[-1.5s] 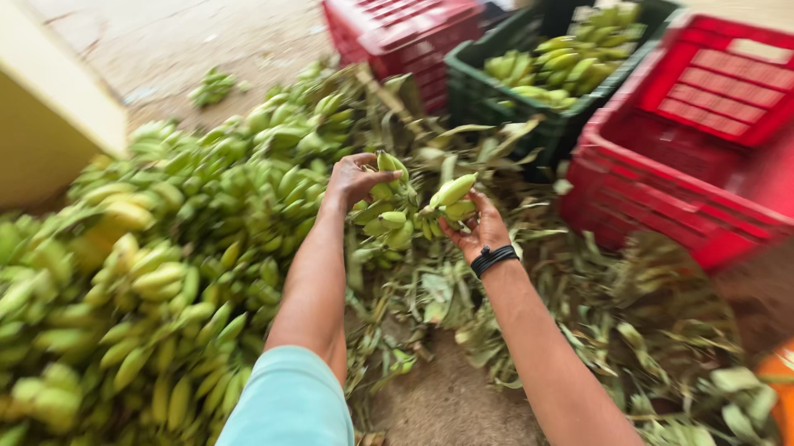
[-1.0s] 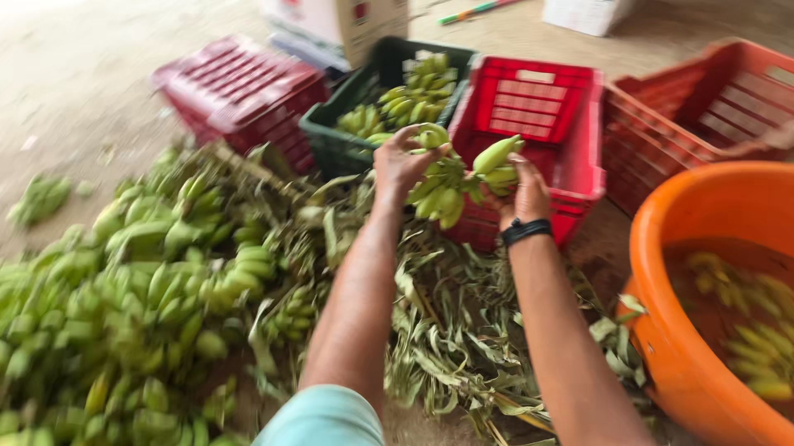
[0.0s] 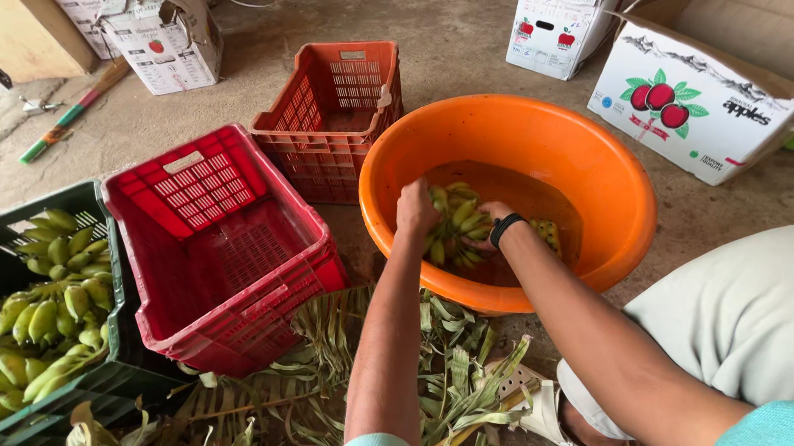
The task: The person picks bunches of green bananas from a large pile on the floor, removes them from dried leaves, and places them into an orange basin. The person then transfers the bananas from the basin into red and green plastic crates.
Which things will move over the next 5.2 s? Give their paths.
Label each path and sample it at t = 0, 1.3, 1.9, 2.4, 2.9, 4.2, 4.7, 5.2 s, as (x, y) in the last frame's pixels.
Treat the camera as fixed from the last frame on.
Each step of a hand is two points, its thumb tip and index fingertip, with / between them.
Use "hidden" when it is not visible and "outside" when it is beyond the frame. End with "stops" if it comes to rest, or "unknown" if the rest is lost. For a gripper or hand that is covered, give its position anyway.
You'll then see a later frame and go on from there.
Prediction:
green banana bunch: hidden outside outside outside outside outside (304, 307) (463, 212)
small green banana bunch: hidden outside outside outside outside outside (210, 300) (411, 184)
left hand: (433, 208)/(428, 189) outside outside outside outside outside (233, 309)/(257, 299) (423, 181)/(419, 180)
right hand: (484, 209)/(487, 218) outside outside outside outside outside (342, 262)/(318, 253) (471, 181)/(455, 185)

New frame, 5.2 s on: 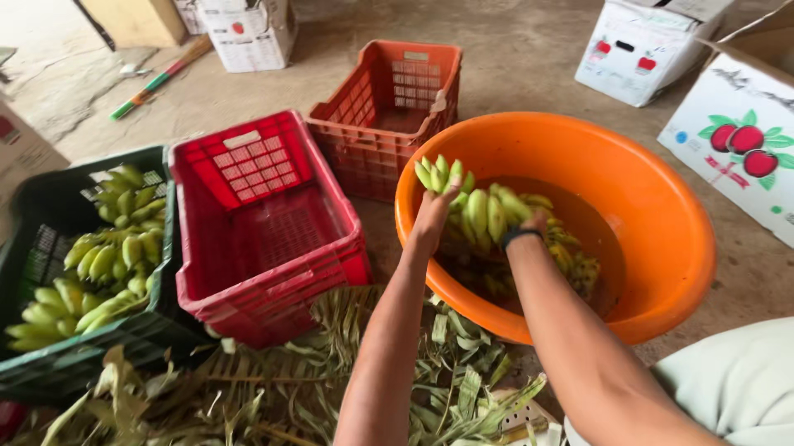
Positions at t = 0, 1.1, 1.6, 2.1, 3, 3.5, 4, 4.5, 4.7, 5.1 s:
green banana bunch: hidden hidden hidden hidden outside outside outside (275, 314) (436, 213) (525, 215)
small green banana bunch: hidden hidden hidden hidden hidden outside outside (174, 362) (367, 218) (484, 216)
left hand: (455, 176)/(452, 175) outside outside outside outside outside outside (119, 363)/(141, 327) (334, 221)/(325, 205) (488, 216)/(483, 209)
right hand: (506, 186)/(489, 187) outside outside outside outside outside outside (272, 340)/(268, 319) (433, 230)/(430, 218) (526, 213)/(522, 211)

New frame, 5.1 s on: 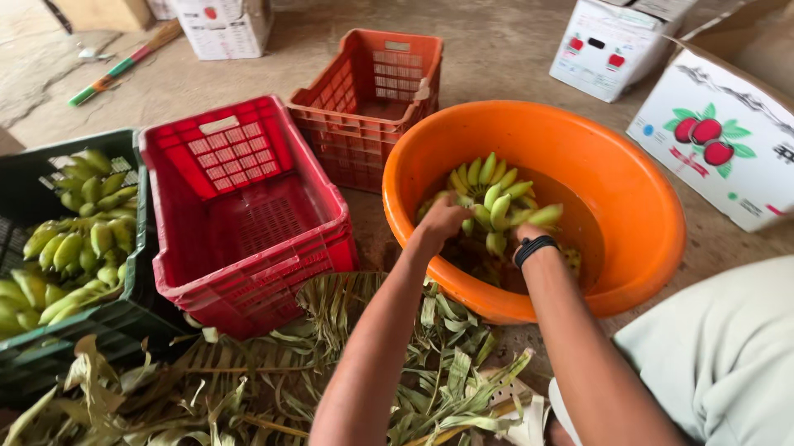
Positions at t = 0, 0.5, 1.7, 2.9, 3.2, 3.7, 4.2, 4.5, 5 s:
left hand: (476, 213)/(471, 207) (283, 240)/(287, 221) outside outside outside outside outside outside outside
right hand: (512, 211)/(508, 209) (363, 223)/(359, 194) outside outside outside outside outside outside outside

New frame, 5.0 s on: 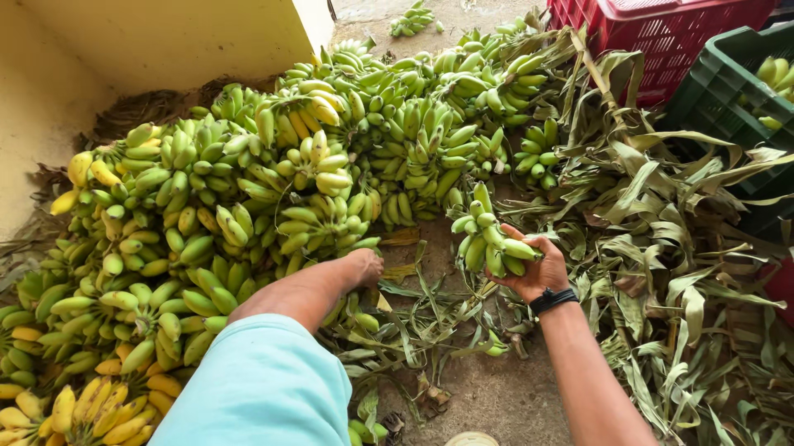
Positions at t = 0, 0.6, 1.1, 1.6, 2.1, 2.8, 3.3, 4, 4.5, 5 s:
green banana bunch: (491, 238) (564, 229) outside outside outside hidden hidden hidden hidden hidden
green banana bunch: (329, 229) (479, 221) outside hidden outside hidden hidden hidden hidden hidden
left hand: (362, 284)/(364, 282) (462, 215)/(462, 203) outside outside outside outside (491, 199)/(497, 190) (448, 213)/(441, 196) (429, 162)/(388, 162) (404, 170)/(392, 165)
right hand: (528, 239)/(501, 227) (603, 238)/(580, 220) outside unknown

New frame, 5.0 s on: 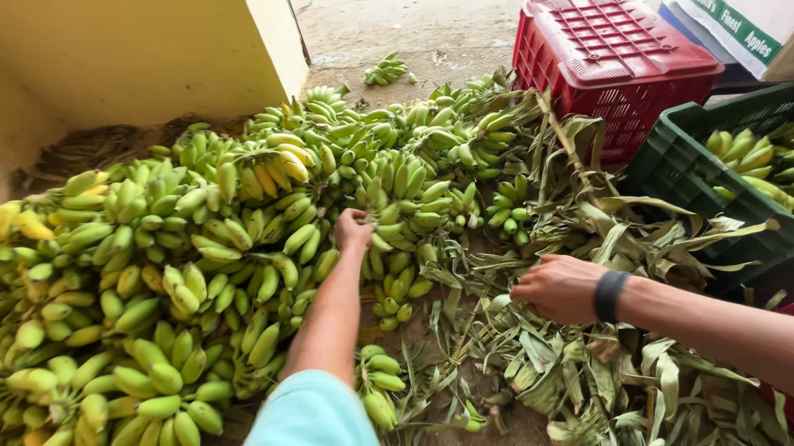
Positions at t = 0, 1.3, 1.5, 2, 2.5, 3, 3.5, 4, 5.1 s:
green banana bunch: (409, 204) (508, 234) (540, 238) (700, 263) hidden outside hidden hidden hidden
green banana bunch: hidden (444, 206) (446, 207) (579, 248) outside outside hidden hidden hidden
left hand: (378, 221)/(366, 217) (414, 213)/(434, 184) (419, 225)/(446, 191) (593, 235)/(576, 203) outside outside outside (466, 200)/(459, 191) (382, 218)/(361, 206)
right hand: (534, 303)/(517, 295) (527, 228)/(521, 230) (558, 232)/(551, 236) (730, 257)/(706, 264) outside unknown

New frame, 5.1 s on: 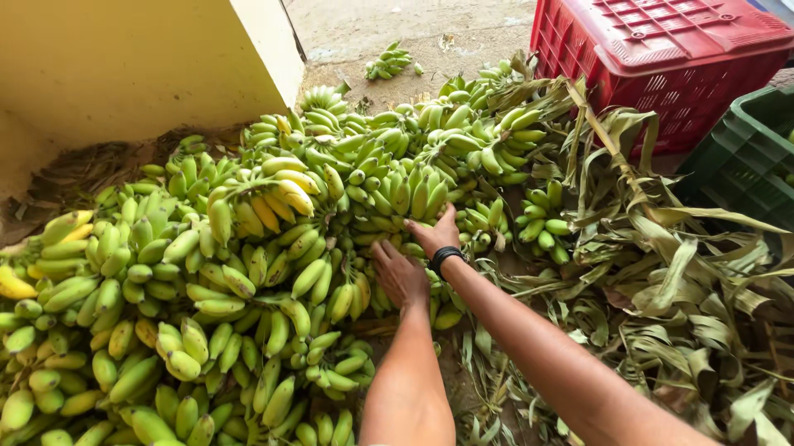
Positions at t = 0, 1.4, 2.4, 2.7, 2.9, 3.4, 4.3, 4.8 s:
green banana bunch: (412, 198) (666, 304) hidden hidden hidden hidden hidden hidden
green banana bunch: (385, 232) (411, 225) hidden hidden hidden hidden hidden hidden
left hand: (408, 254)/(385, 241) (411, 236)/(401, 228) unknown
right hand: (408, 223)/(448, 204) (682, 303)/(680, 288) unknown

